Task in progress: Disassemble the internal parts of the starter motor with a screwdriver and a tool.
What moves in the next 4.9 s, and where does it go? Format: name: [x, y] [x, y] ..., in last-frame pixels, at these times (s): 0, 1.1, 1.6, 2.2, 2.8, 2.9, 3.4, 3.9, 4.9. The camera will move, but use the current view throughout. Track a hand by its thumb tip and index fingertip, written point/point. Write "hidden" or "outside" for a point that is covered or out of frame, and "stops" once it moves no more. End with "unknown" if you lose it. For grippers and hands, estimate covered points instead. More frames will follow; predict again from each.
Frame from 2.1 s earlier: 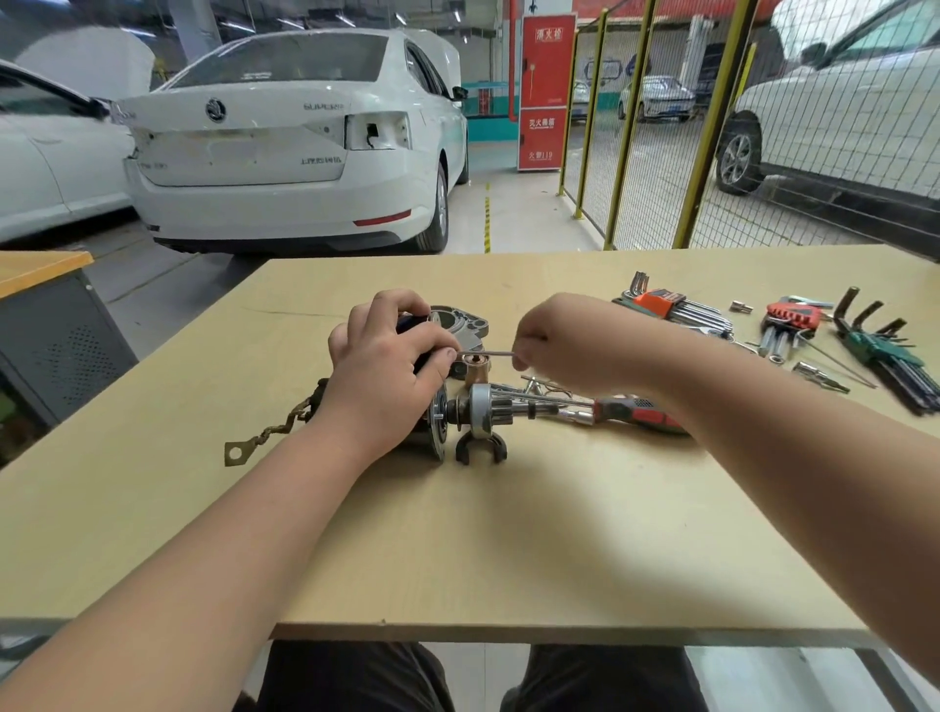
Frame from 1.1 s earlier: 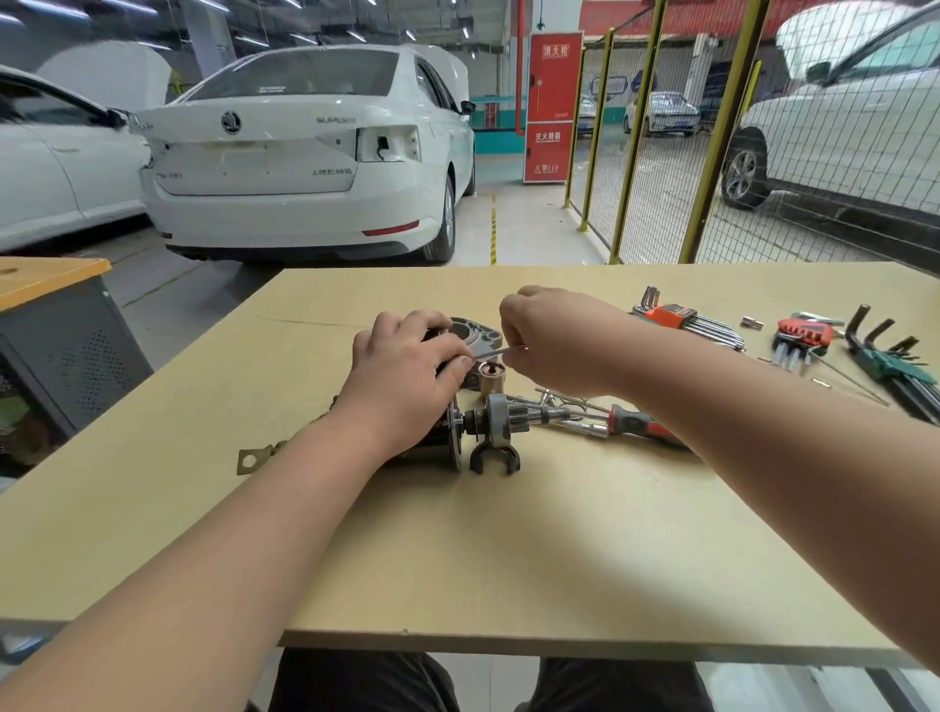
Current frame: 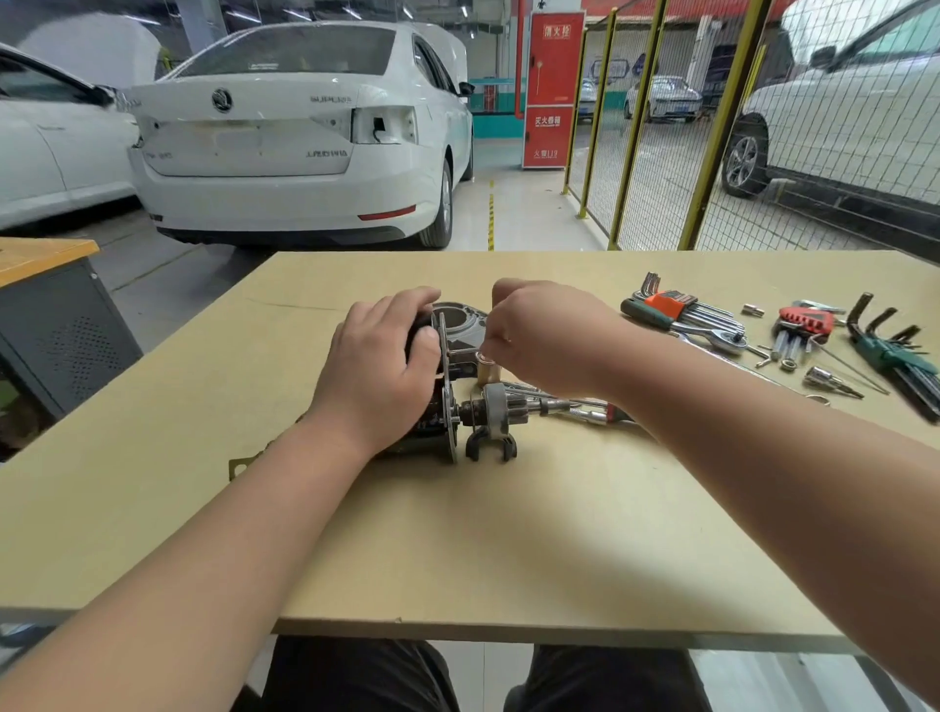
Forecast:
black cylindrical motor housing: [399, 429] [381, 422] [381, 422] [381, 422] [404, 428] [407, 428] [300, 424] [329, 424] [332, 454]
pinion drive shaft assembly with mounting plate: [493, 410] [487, 407] [487, 407] [487, 407] [488, 410] [489, 410] [378, 451] [414, 435] [403, 398]
silver L-shaped hex key: [482, 357] [475, 332] [462, 312] [458, 309] [501, 302] [530, 332] [467, 368] hidden hidden
left hand: [426, 327]/[436, 292] [413, 313]/[415, 327] [434, 330]/[421, 356] [410, 298]/[411, 314] [438, 362]/[442, 352] [456, 376]/[443, 371] [330, 406]/[323, 416] [359, 482]/[367, 380] [388, 413]/[372, 426]
right hand: [481, 331]/[499, 351] [467, 333]/[478, 352] [432, 340]/[448, 356] [437, 344]/[450, 360] [492, 326]/[501, 343] [527, 345]/[540, 358] [477, 379]/[500, 391] [522, 392]/[511, 350] [423, 380]/[407, 360]

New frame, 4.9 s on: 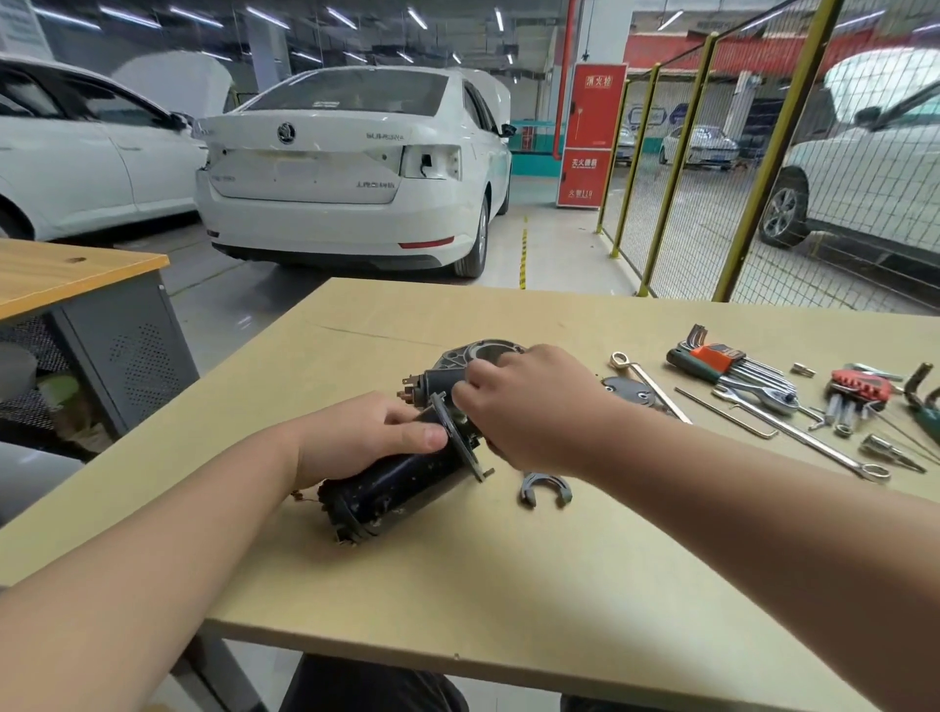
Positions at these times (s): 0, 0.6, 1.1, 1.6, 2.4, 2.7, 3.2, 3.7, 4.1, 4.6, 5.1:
black cylindrical motor housing: [394, 482] [398, 477] [415, 504] [424, 464] [435, 403] [440, 409] [445, 405] [446, 397] [471, 376] [436, 403] [414, 402]
pinion drive shaft assembly with mounting plate: [463, 433] [480, 403] [503, 442] [452, 389] [511, 505] [506, 506] [500, 524] [518, 504] [542, 494] [508, 484] [460, 486]
left hand: [458, 449]/[430, 457] [455, 455]/[455, 453] [457, 491]/[468, 492] [465, 494]/[442, 440] [423, 418]/[362, 318] [438, 345]/[467, 369] [455, 332]/[460, 348] [443, 336]/[450, 341] [467, 299]/[468, 323] [438, 335]/[452, 367] [425, 341]/[425, 375]
right hand: [484, 418]/[469, 397] [495, 385]/[497, 365] [504, 457]/[465, 395] [498, 336]/[461, 317] [515, 343]/[509, 415] [528, 387]/[545, 428] [547, 364]/[541, 447] [542, 338]/[545, 417] [562, 301]/[562, 380] [463, 495]/[478, 501] [421, 490]/[438, 508]

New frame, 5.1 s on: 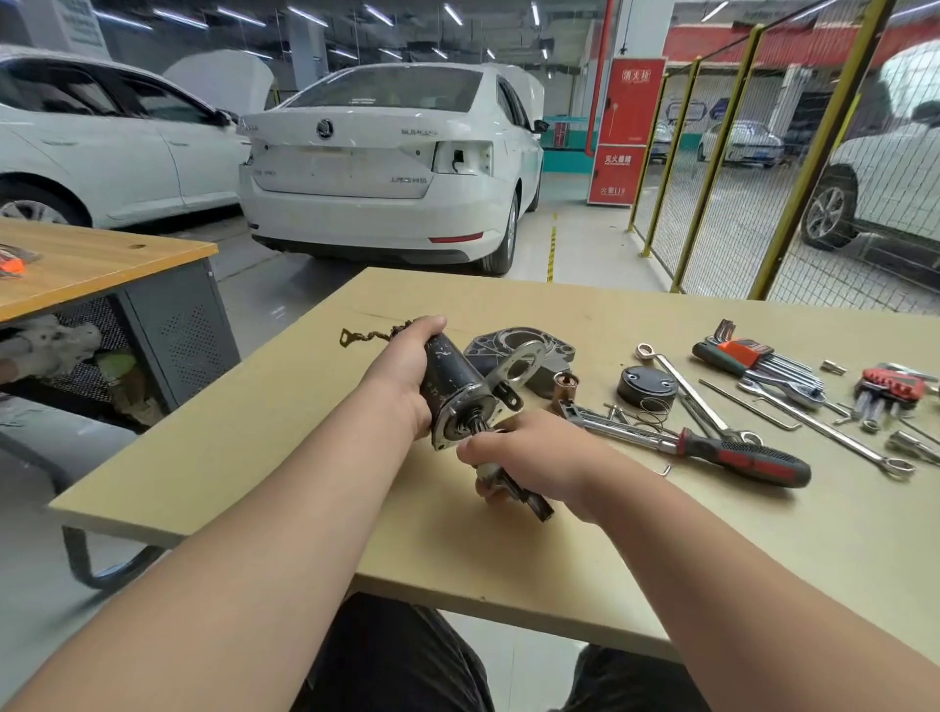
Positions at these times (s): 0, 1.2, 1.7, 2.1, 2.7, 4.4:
black cylindrical motor housing: [448, 379] [496, 342] [487, 363] [496, 363] [539, 349] [499, 364]
pinion drive shaft assembly with mounting plate: [489, 455] [524, 466] [525, 486] [542, 476] [580, 457] [560, 460]
left hand: [460, 322]/[459, 354] [519, 262]/[498, 277] [496, 287]/[503, 317] [505, 291]/[515, 321] [550, 289]/[547, 289] [485, 311]/[514, 321]
right hand: [455, 453]/[469, 472] [561, 412]/[599, 344] [514, 408]/[552, 400] [559, 322]/[575, 387] [822, 390]/[812, 383] [939, 417]/outside

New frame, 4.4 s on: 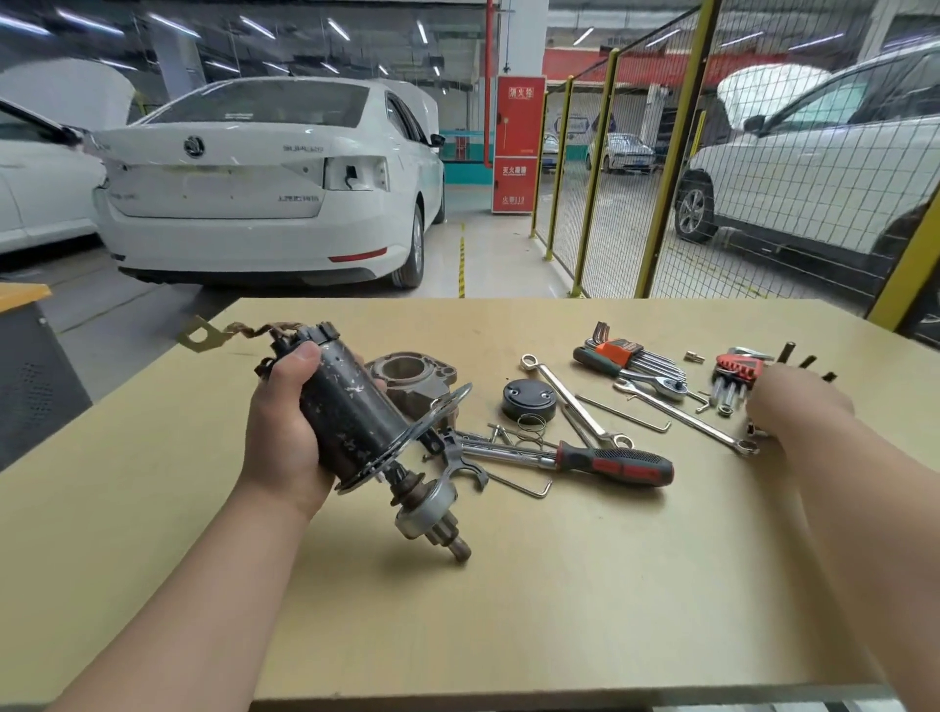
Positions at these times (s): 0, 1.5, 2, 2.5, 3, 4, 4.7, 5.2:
black cylindrical motor housing: [345, 408] [356, 438] [352, 442] [349, 442] [347, 430] [369, 380] [366, 381] [362, 384]
pinion drive shaft assembly with mounting plate: [423, 505] [436, 523] [427, 509] [429, 504] [431, 508] [381, 508] [375, 506] [372, 505]
thin metal rod tool: hidden [315, 472] [326, 470] [312, 474] [344, 449] [370, 410] [383, 386] [385, 405]
left hand: [320, 351]/[360, 357] [327, 380]/[357, 384] [320, 381]/[321, 402] [319, 386]/[326, 404] [315, 376]/[325, 384] [400, 312]/[356, 296] [370, 289]/[339, 301] [356, 291]/[334, 306]
right hand: [768, 398]/[775, 395] [401, 417]/[395, 401] [388, 413]/[383, 410] [398, 395]/[384, 396] [429, 387]/[407, 384] [419, 362]/[409, 337] [408, 352]/[390, 294] [420, 350]/[411, 320]

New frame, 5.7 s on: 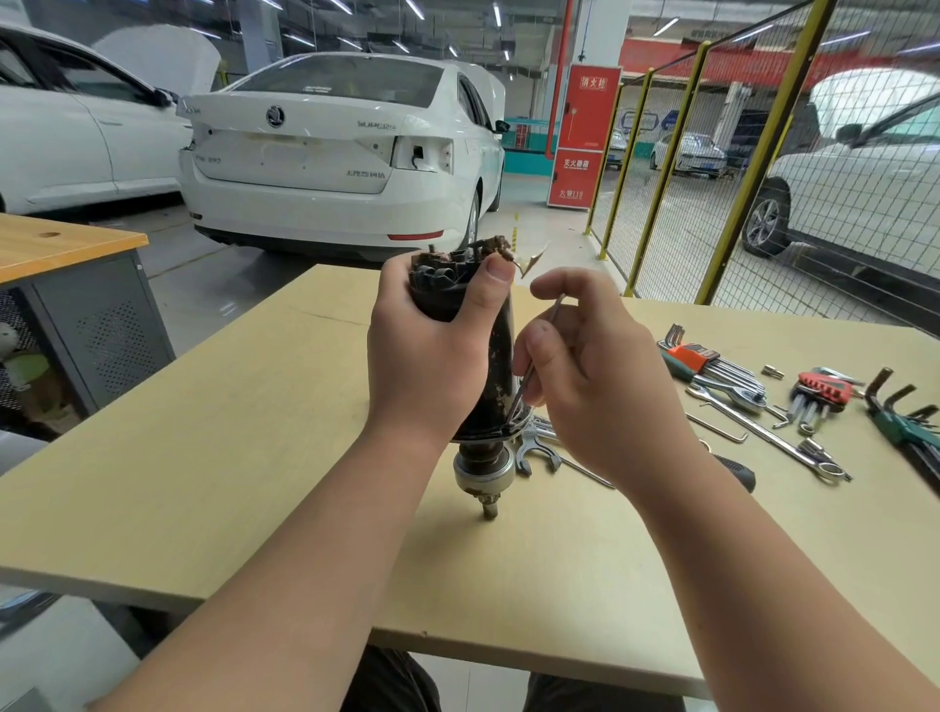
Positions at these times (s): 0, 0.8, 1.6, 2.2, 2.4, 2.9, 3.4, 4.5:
black cylindrical motor housing: [485, 352] [397, 374] [396, 378] [414, 389] [416, 383] [425, 393] [454, 364] [447, 350]
pinion drive shaft assembly with mounting plate: [483, 465] [481, 449] [483, 438] [496, 446] [499, 448] [481, 480] [508, 437] [516, 429]
thin metal rod tool: [529, 370] hidden [650, 489] stops
left hand: [503, 263]/[460, 270] [367, 315]/[420, 336] [362, 319]/[407, 341] [393, 329]/[440, 351] [393, 326]/[444, 351] [405, 331]/[453, 361] [457, 304]/[466, 331] [465, 315]/[500, 330]
right hand: [532, 328]/[529, 294] [515, 435]/[535, 441] [447, 462]/[483, 485] [467, 478]/[513, 480] [465, 479]/[510, 491] [458, 472]/[477, 495] [484, 469]/[529, 480] [498, 454]/[531, 445]

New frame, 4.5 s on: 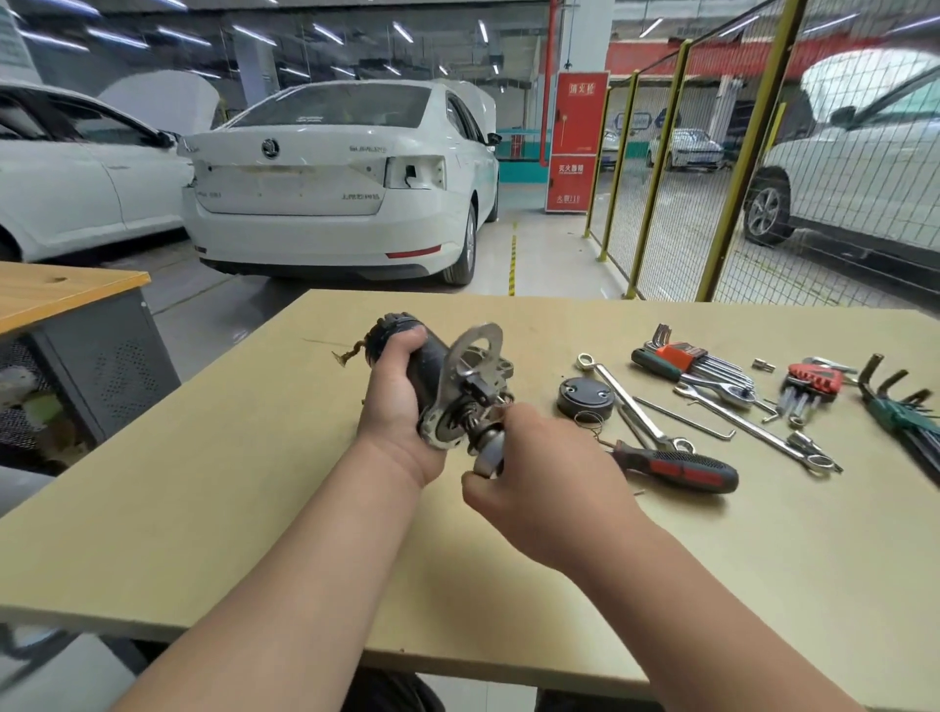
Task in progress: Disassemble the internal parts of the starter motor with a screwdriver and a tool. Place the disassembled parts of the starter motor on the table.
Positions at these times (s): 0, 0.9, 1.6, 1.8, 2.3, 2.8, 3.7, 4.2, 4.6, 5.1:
black cylindrical motor housing: [419, 367] [414, 373] [402, 379] [396, 377] [416, 359] [447, 330] [372, 399] [308, 418] [311, 456] [331, 482]
pinion drive shaft assembly with mounting plate: [488, 440] [486, 464] [452, 431] [438, 429] [458, 418] [487, 463] [501, 451] [454, 452] [418, 457] [429, 387]
left hand: [434, 332]/[470, 344] [412, 336]/[451, 340] [411, 319]/[429, 357] [416, 326]/[414, 361] [438, 316]/[439, 347] [455, 282]/[465, 302] [353, 352]/[382, 363] [346, 391]/[315, 378] [329, 392]/[309, 401] [447, 435]/[444, 369]
right hand: [468, 466]/[500, 456] [454, 491]/[480, 444] [440, 466]/[471, 461] [431, 460]/[462, 449] [440, 445]/[478, 443] [472, 486]/[476, 494] [484, 497]/[474, 471] [436, 461]/[441, 476] [397, 440]/[398, 449] [421, 411]/[421, 406]

